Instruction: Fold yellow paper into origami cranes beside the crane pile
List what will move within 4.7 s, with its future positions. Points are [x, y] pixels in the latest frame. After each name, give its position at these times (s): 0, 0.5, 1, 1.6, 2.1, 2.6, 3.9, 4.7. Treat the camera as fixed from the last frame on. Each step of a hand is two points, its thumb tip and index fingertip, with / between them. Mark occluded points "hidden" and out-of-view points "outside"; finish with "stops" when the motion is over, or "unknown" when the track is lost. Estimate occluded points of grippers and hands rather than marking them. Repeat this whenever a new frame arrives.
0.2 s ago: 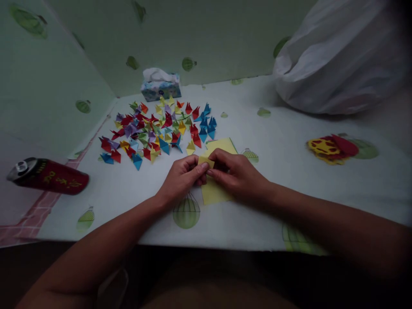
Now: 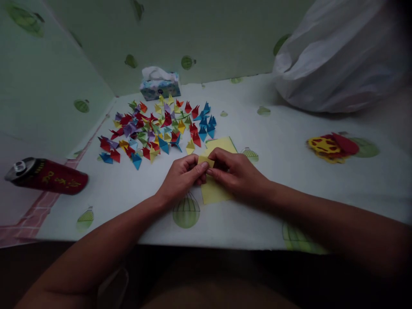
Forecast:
left hand: [211, 164]/[206, 173] [213, 166]/[207, 176] [214, 167]/[208, 175] [217, 168]/[208, 177] [218, 170]/[209, 179] [216, 171]/[207, 179] [209, 162]/[201, 171] [208, 163]/[204, 170]
right hand: [209, 171]/[213, 169] [208, 171]/[214, 173] [208, 172]/[216, 173] [208, 173]/[217, 174] [210, 174]/[218, 174] [209, 174]/[218, 175] [207, 168]/[215, 171] [214, 161]/[212, 167]

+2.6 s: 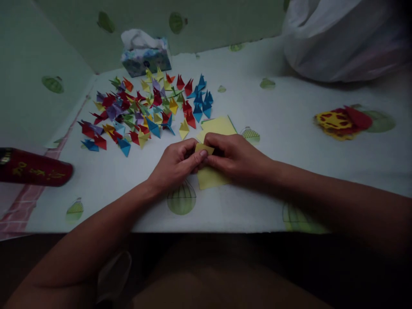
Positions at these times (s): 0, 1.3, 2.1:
small folded yellow paper: [204, 150] [201, 143] [198, 140]
left hand: [212, 153]/[202, 163] [203, 143]/[195, 155] [202, 144]/[198, 154]
right hand: [204, 157]/[214, 158] [201, 151]/[211, 153] [209, 142]/[207, 149]

